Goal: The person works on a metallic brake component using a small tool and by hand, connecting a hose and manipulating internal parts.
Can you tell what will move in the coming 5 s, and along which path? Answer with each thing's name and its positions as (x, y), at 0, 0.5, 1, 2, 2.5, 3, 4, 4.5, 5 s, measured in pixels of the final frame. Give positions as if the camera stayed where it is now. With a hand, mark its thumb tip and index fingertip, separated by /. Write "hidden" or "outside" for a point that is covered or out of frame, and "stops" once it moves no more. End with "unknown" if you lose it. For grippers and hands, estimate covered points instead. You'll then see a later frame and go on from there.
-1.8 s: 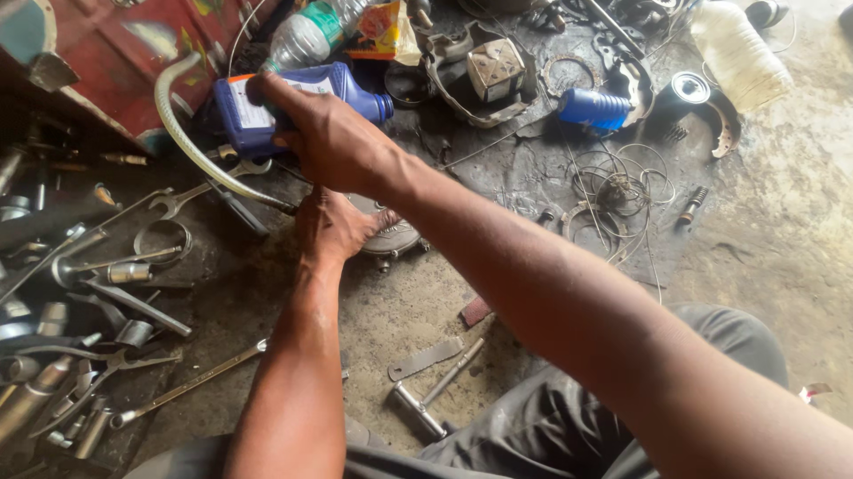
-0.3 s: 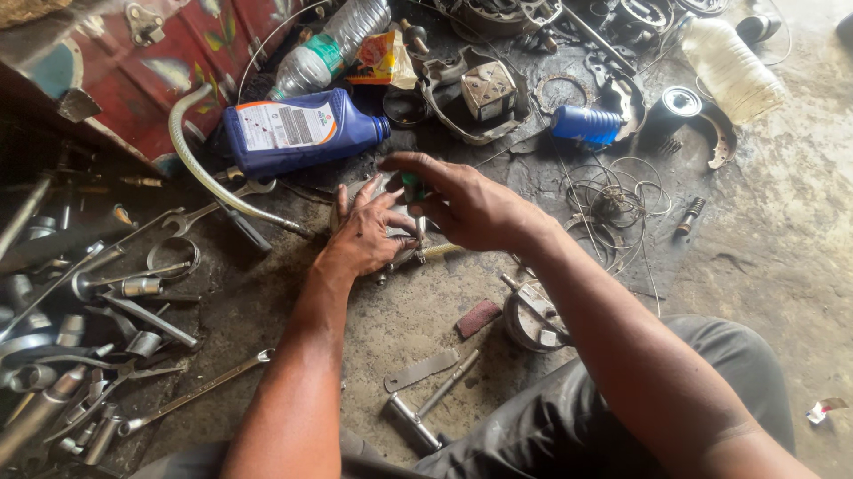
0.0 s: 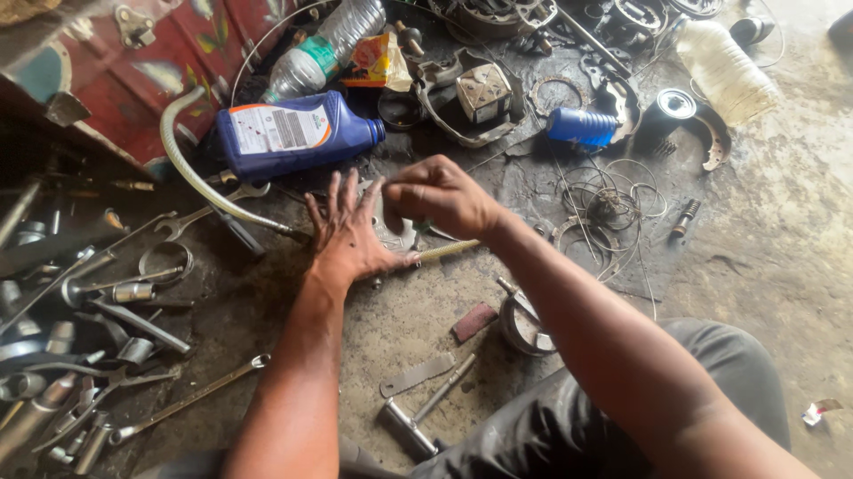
green-handled screwdriver: (395, 213) (434, 195) (461, 183) (455, 148) (424, 174) (424, 186) (424, 208) (412, 211) hidden
left hand: (414, 269)/(375, 173) (407, 268)/(382, 185) (420, 262)/(363, 175) (432, 270)/(428, 211) (432, 275)/(431, 211) (433, 276)/(428, 213) (428, 262)/(423, 256) (427, 271)/(423, 259) (422, 282)/(408, 214)
right hand: (397, 188)/(415, 220) (422, 158)/(411, 195) (460, 215)/(464, 207) (446, 171)/(451, 116) (422, 195)/(406, 152) (427, 148)/(449, 189) (410, 225)/(415, 186) (403, 231)/(401, 200) (405, 228)/(423, 261)

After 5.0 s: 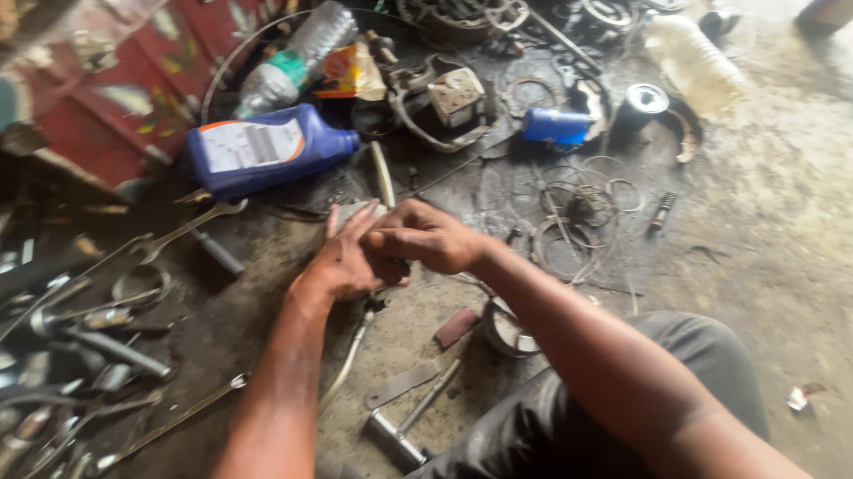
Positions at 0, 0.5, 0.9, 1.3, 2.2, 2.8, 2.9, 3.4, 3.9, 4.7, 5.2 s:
round metal component with attached hoses: (363, 245) (376, 240) (372, 240) (374, 240) (334, 187) (322, 225) (319, 226) (340, 248) (340, 246) (339, 254) (342, 246)
green-handled screwdriver: hidden hidden hidden (445, 247) (502, 239) stops
flat metal scraper blade: (401, 385) (401, 385) (401, 385) (401, 385) (401, 385) (401, 385) (401, 385) (401, 385) (401, 385) (401, 385) (390, 365)
reddish sandpaper piece: (456, 327) (456, 327) (456, 327) (456, 327) (456, 327) (456, 327) (438, 335) (419, 230) (383, 244) (406, 262) (418, 272)
left hand: (406, 289)/(389, 221) (403, 288)/(381, 212) (393, 286)/(381, 215) (397, 289)/(381, 195) (331, 247)/(278, 161) (273, 202)/(288, 244) (271, 203)/(289, 246) (312, 225)/(300, 260) (324, 216)/(280, 229) (322, 232)/(281, 218) (336, 247)/(296, 206)
right hand: (376, 238)/(399, 269) (386, 216)/(399, 248) (392, 202)/(388, 234) (429, 267)/(463, 265) (363, 245)/(398, 194) (453, 329)/(448, 314) (443, 343)/(450, 320) (424, 247)/(416, 238) (379, 266)/(362, 254) (404, 336)/(385, 306) (412, 352)/(403, 353)

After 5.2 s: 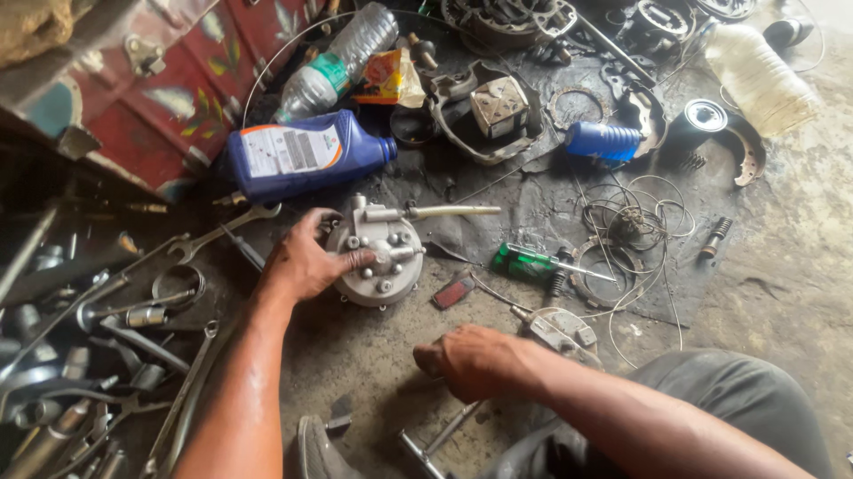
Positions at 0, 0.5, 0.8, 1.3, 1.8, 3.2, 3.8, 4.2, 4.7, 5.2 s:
round metal component with attached hoses: (377, 258) (385, 227) (384, 227) (386, 245) (390, 241) (399, 243) (396, 243) (392, 242) (389, 240) (397, 236)
flat metal scraper blade: (421, 382) (467, 270) (513, 231) (459, 197) (458, 207) (464, 206) (459, 200) (452, 188) (447, 188) (468, 364)
left hand: (371, 260)/(333, 216) (372, 259)/(350, 189) (363, 258)/(353, 203) (396, 286)/(376, 220) (387, 281)/(374, 217) (397, 268)/(386, 222) (399, 264)/(385, 218) stops
right hand: (444, 371)/(434, 371) (484, 296)/(480, 292) (492, 253)/(485, 247) (445, 218)/(449, 203) (439, 222)/(445, 209) (446, 218)/(452, 206) (434, 229)/(437, 217) (430, 230)/(430, 209) (426, 229)/(426, 213) (466, 284)/(445, 280)

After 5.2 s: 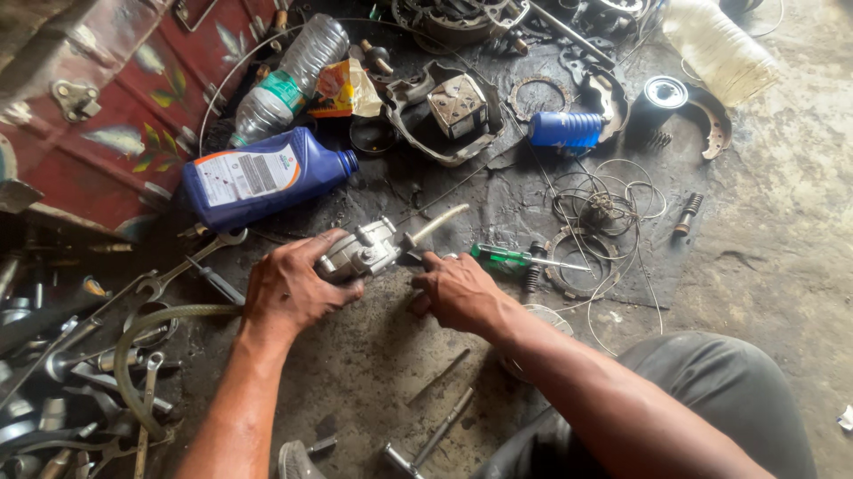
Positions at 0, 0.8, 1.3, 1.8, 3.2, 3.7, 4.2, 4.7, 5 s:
flat metal scraper blade: (440, 377) (440, 377) (440, 377) (440, 377) (385, 402) (376, 362) (366, 312) (412, 212) (411, 212)
reddish sandpaper piece: (421, 305) (385, 236) (398, 233) (389, 247) (406, 359) (418, 370) stops
right hand: (439, 291)/(417, 290) (390, 247)/(387, 241) (392, 239)/(392, 235) (388, 258)/(390, 248) (399, 402)/(407, 401) outside/(317, 475) (374, 339)/(373, 309) (400, 225)/(413, 213) (406, 219)/(416, 210)

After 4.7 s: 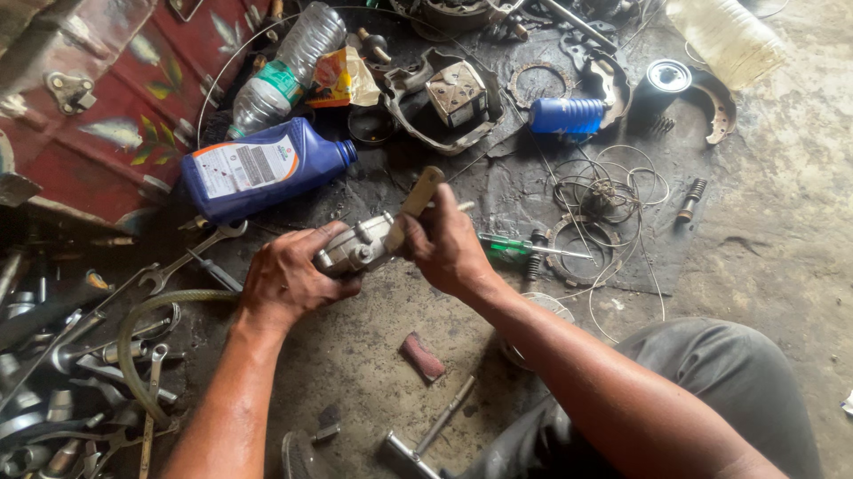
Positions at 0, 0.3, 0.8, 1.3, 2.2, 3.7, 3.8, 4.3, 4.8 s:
flat metal scraper blade: (416, 205) (415, 205) (419, 207) (434, 201) (416, 200) (376, 241) (375, 239) (367, 244) (400, 239)
right hand: (404, 218)/(417, 206) (410, 212)/(420, 203) (405, 219)/(419, 202) (410, 213)/(432, 200) (411, 218)/(415, 210) (407, 246)/(389, 233) (407, 246)/(384, 231) (400, 246)/(377, 235) (439, 236)/(412, 233)

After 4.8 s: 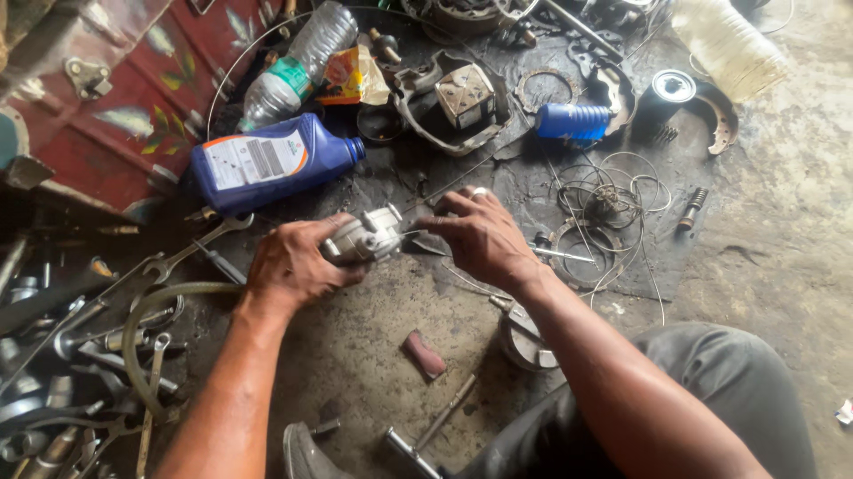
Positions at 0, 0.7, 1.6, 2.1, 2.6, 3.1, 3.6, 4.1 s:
flat metal scraper blade: (409, 230) (390, 231) (410, 207) (399, 219) (398, 224) (405, 224) (377, 236) (367, 245)
right hand: (447, 229)/(420, 225) (415, 236)/(387, 219) (435, 224)/(412, 205) (405, 234)/(403, 208) (406, 231)/(405, 218) (402, 239)/(396, 222) (395, 249)/(381, 234) (396, 254)/(378, 240)

